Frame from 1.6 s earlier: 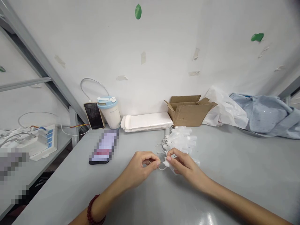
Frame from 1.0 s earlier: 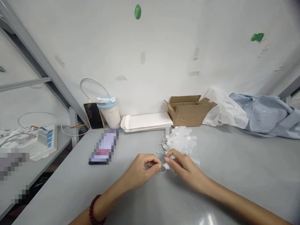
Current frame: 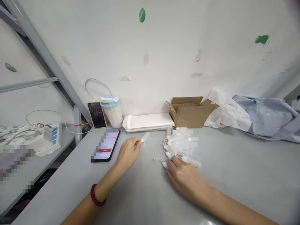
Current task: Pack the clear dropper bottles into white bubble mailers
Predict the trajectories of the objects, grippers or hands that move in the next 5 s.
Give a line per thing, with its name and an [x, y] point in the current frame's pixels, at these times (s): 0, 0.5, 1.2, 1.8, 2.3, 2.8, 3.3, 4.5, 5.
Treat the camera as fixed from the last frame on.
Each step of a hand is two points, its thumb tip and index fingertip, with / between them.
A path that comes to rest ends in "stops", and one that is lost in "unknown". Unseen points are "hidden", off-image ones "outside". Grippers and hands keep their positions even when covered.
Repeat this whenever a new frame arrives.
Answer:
clear dropper bottle: [166, 166] [167, 159] [166, 162] [166, 163] [166, 164] [166, 164] [166, 165] [150, 141] [147, 142]
left hand: [141, 142]/[143, 144] [152, 147]/[156, 153] [158, 153]/[157, 162] [158, 153]/[157, 163] [159, 155]/[160, 163] [160, 157]/[160, 167] [162, 160]/[161, 171] [144, 148]/[144, 155] [137, 146]/[136, 153]
right hand: [171, 167]/[171, 171] [169, 162]/[166, 159] [169, 166]/[164, 162] [168, 166]/[165, 161] [168, 168]/[165, 166] [169, 166]/[167, 167] [170, 168]/[167, 170] [171, 155]/[167, 151] [172, 157]/[169, 157]

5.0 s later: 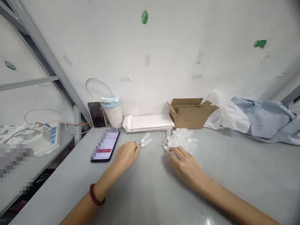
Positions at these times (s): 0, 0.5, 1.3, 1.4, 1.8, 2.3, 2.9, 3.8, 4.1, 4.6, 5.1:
clear dropper bottle: hidden [169, 156] [168, 155] [169, 154] [169, 155] [168, 159] [168, 159] [168, 162] [167, 163] [168, 160] [150, 144]
left hand: [137, 146]/[136, 153] [138, 148]/[135, 154] [140, 145]/[139, 143] [142, 144]/[141, 141] [157, 155]/[158, 158] [159, 153]/[157, 162] [159, 153]/[157, 161] [161, 157]/[158, 165] [163, 161]/[160, 168] [158, 154]/[158, 161] [143, 146]/[144, 150]
right hand: [172, 157]/[168, 158] [172, 159]/[170, 161] [172, 160]/[166, 153] [172, 158]/[167, 150] [173, 157]/[168, 149] [171, 161]/[166, 153] [172, 161]/[166, 154] [170, 166]/[163, 159] [170, 165]/[164, 161] [170, 161]/[165, 157] [169, 160]/[163, 156]

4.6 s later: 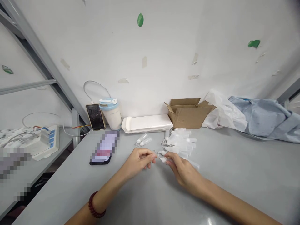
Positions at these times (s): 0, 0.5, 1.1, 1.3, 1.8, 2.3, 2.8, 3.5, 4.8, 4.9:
clear dropper bottle: [166, 161] [149, 145] [144, 142] stops
clear dropper bottle: hidden hidden [166, 160] [166, 160] [165, 159] [165, 160] [165, 163] [164, 168] [153, 150] [149, 147]
left hand: [157, 155]/[157, 162] [142, 147]/[143, 151] [136, 147]/[134, 154] [147, 150]/[145, 157] [155, 157]/[154, 164] [156, 158]/[156, 166] [158, 162]/[157, 170] [161, 168]/[159, 176] [146, 151]/[144, 157] [141, 148]/[139, 155]
right hand: [169, 162]/[164, 157] [168, 160]/[163, 157] [175, 160]/[163, 158] [171, 161]/[162, 157] [170, 163]/[163, 157] [170, 164]/[162, 157] [170, 166]/[161, 162] [170, 172]/[161, 170] [171, 157]/[167, 151] [172, 156]/[169, 153]

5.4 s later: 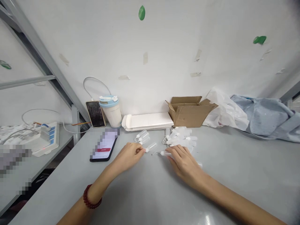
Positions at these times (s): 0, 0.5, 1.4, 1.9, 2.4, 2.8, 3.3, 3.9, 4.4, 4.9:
clear dropper bottle: [151, 148] [151, 156] hidden hidden hidden [148, 152] [148, 152] [147, 151] [148, 154] [150, 157]
clear dropper bottle: [166, 153] [165, 153] [165, 156] [165, 156] [165, 158] [164, 161] [165, 156] [165, 162] [166, 159] [158, 151]
left hand: [145, 149]/[140, 158] [152, 152]/[152, 159] [154, 155]/[156, 163] [154, 155]/[155, 164] [154, 158]/[155, 166] [151, 163]/[152, 172] [155, 159]/[159, 156] [155, 162]/[155, 170] [155, 155]/[154, 167] [149, 150]/[147, 157]
right hand: [171, 155]/[165, 153] [170, 155]/[166, 153] [170, 158]/[165, 156] [169, 157]/[165, 156] [169, 159]/[165, 159] [168, 161]/[164, 162] [171, 158]/[165, 158] [170, 160]/[165, 162] [171, 155]/[167, 160] [172, 152]/[170, 149]

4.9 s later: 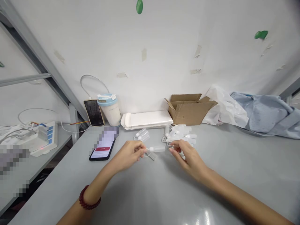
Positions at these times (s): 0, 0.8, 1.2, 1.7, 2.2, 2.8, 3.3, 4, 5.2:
clear dropper bottle: [150, 156] [146, 141] stops
clear dropper bottle: [157, 149] [149, 145] stops
clear dropper bottle: hidden [172, 144] [168, 144] [167, 145] [165, 149] [165, 151] [165, 155] [166, 153] [167, 151]
left hand: [148, 149]/[146, 155] [141, 146]/[136, 154] [148, 146]/[146, 150] [154, 151]/[154, 155] [154, 148]/[152, 158] [155, 150]/[153, 159] [156, 154]/[155, 162] [159, 151]/[158, 161] [157, 153]/[157, 154]
right hand: [172, 150]/[170, 147] [179, 145]/[170, 142] [177, 146]/[171, 143] [175, 145]/[173, 143] [173, 148]/[171, 147] [173, 151]/[171, 151] [171, 151]/[170, 155] [172, 148]/[171, 153] [173, 147]/[173, 152]

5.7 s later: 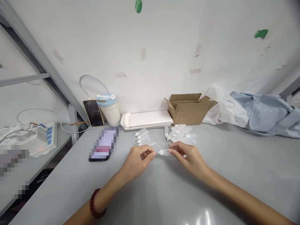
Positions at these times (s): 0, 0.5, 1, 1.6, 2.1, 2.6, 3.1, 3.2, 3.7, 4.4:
clear dropper bottle: [165, 153] [149, 146] stops
clear dropper bottle: hidden [182, 159] [179, 160] [171, 171] [172, 172] [172, 173] [172, 173] [172, 173] [170, 166] [170, 166]
left hand: [154, 153]/[155, 158] [137, 141]/[137, 146] [147, 146]/[146, 153] [158, 153]/[159, 154] [160, 157]/[159, 164] [160, 158]/[158, 165] [161, 158]/[158, 166] [161, 157]/[158, 165] [162, 159]/[159, 166] [163, 159]/[160, 166]
right hand: [170, 149]/[170, 151] [181, 161]/[190, 166] [178, 160]/[179, 164] [170, 167]/[172, 173] [167, 167]/[170, 173] [167, 168]/[171, 175] [167, 169]/[172, 176] [167, 169]/[173, 175] [166, 167]/[171, 174] [165, 167]/[168, 173]

